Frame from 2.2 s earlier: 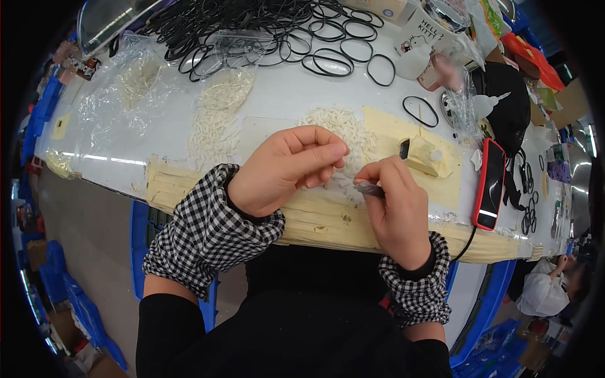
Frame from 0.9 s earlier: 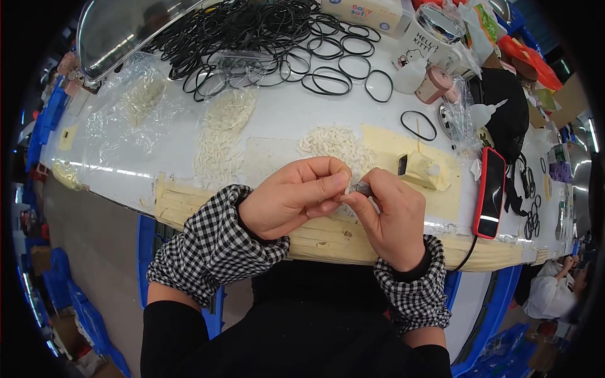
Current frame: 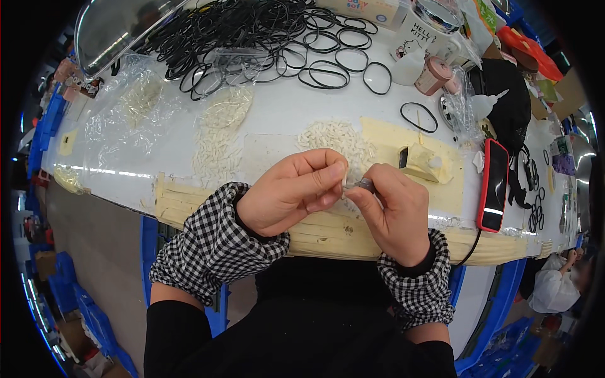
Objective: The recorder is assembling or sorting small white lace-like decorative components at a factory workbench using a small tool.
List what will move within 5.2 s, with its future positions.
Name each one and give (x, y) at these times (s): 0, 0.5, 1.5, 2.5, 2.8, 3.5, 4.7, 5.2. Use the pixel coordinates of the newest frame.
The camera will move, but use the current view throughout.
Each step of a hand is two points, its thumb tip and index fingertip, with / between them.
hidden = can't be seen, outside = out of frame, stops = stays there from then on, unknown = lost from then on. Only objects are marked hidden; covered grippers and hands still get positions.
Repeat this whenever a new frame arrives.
left hand: (337, 167)/(343, 180) (326, 149)/(333, 152) (343, 174)/(348, 187) (343, 179)/(345, 189) (343, 180)/(348, 190) (308, 139)/(319, 137) (342, 169)/(345, 184) (343, 171)/(344, 184)
right hand: (344, 192)/(370, 191) (356, 197)/(360, 186) (342, 199)/(372, 197) (339, 206)/(368, 203) (340, 203)/(369, 200) (357, 192)/(364, 184) (343, 195)/(369, 194) (342, 199)/(369, 200)

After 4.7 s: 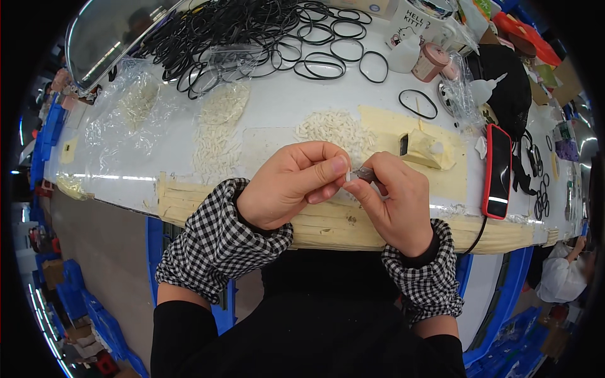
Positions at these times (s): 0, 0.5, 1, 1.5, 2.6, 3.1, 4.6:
left hand: (340, 158)/(345, 173) (342, 159)/(343, 173) (342, 159)/(342, 176) (298, 123)/(310, 122) (340, 160)/(344, 175) (341, 171)/(347, 181) (314, 133)/(320, 133)
right hand: (343, 184)/(370, 183) (342, 188)/(370, 188) (342, 190)/(369, 187) (351, 182)/(359, 174) (342, 185)/(371, 182) (342, 194)/(368, 187) (361, 172)/(367, 164)

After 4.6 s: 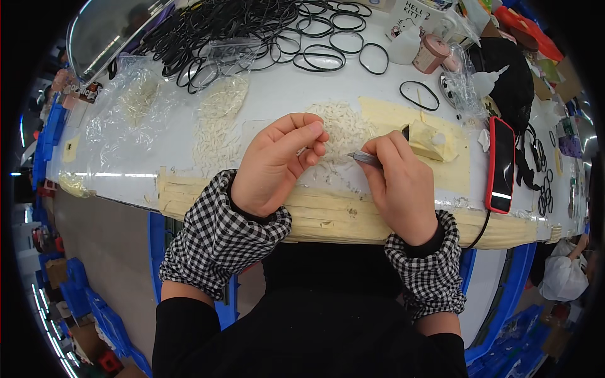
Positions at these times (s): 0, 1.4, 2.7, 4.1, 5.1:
small metal trimming blade: (366, 158) (380, 192) (366, 161) (380, 167) (396, 157)
handful of small white plastic pieces: (302, 150) hidden hidden (302, 173) hidden
left hand: (315, 125)/(321, 125) (338, 149)/(351, 162) (335, 149)/(346, 159) (309, 145)/(319, 159) (347, 131)/(365, 140)
right hand: (363, 164)/(369, 156) (356, 169)/(361, 151) (342, 169)/(373, 168) (382, 173)/(380, 163) (369, 146)/(359, 118)

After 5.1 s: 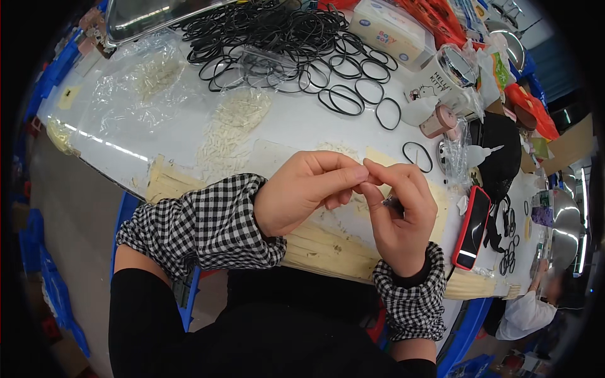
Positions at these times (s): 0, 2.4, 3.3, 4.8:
small metal trimming blade: (393, 203) (374, 193) (343, 202) (373, 191)
right hand: (370, 188)/(371, 162) (353, 195)/(379, 203) (350, 206)/(353, 197) (349, 195)/(377, 204)

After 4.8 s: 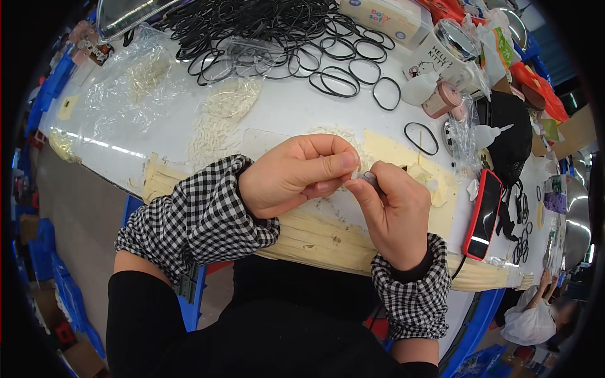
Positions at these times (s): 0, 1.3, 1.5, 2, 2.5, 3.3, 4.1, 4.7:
small metal trimming blade: (371, 179) (393, 178) (385, 181) (390, 180) (389, 183) (369, 167) (364, 170) (355, 171)
handful of small white plastic pieces: hidden (319, 175) (317, 175) hidden hidden hidden (311, 146) (301, 143)
left hand: (347, 154)/(353, 167) (347, 144)/(355, 168) (349, 148)/(353, 168) (346, 149)/(352, 161) (347, 151)/(355, 163) (344, 148)/(354, 168) (319, 123)/(331, 133) (322, 120)/(328, 128)
right hand: (344, 184)/(376, 192) (373, 167)/(375, 158) (369, 170)/(371, 161) (369, 174)/(367, 157) (365, 175)/(364, 149) (344, 174)/(371, 178) (343, 180)/(364, 180) (347, 179)/(355, 173)

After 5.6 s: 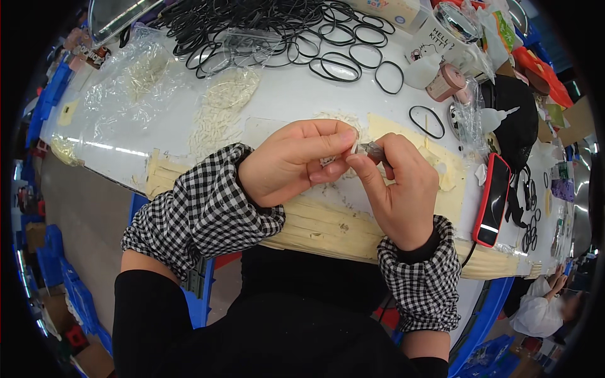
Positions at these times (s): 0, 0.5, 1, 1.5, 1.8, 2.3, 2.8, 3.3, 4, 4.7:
small metal trimming blade: (373, 151) (378, 152) (353, 170) (403, 157) (401, 159) (374, 151) (372, 156) (372, 155) (339, 173) (389, 153)
handful of small white plastic pieces: (327, 161) (324, 152) (308, 131) hidden hidden hidden hidden hidden (302, 120) hidden
left hand: (346, 132)/(355, 152) (339, 123)/(349, 139) (312, 103)/(323, 111) (357, 142)/(363, 158) (350, 131)/(355, 149) (350, 131)/(356, 149) (353, 135)/(349, 154) (351, 130)/(348, 150) (309, 95)/(321, 101) (351, 139)/(359, 155)
right hand: (348, 159)/(377, 161) (353, 157)/(379, 162) (351, 177)/(356, 169) (374, 148)/(378, 149) (367, 152)/(375, 152) (351, 157)/(379, 166) (351, 161)/(377, 169) (351, 161)/(379, 168) (343, 179)/(348, 167) (367, 148)/(374, 145)

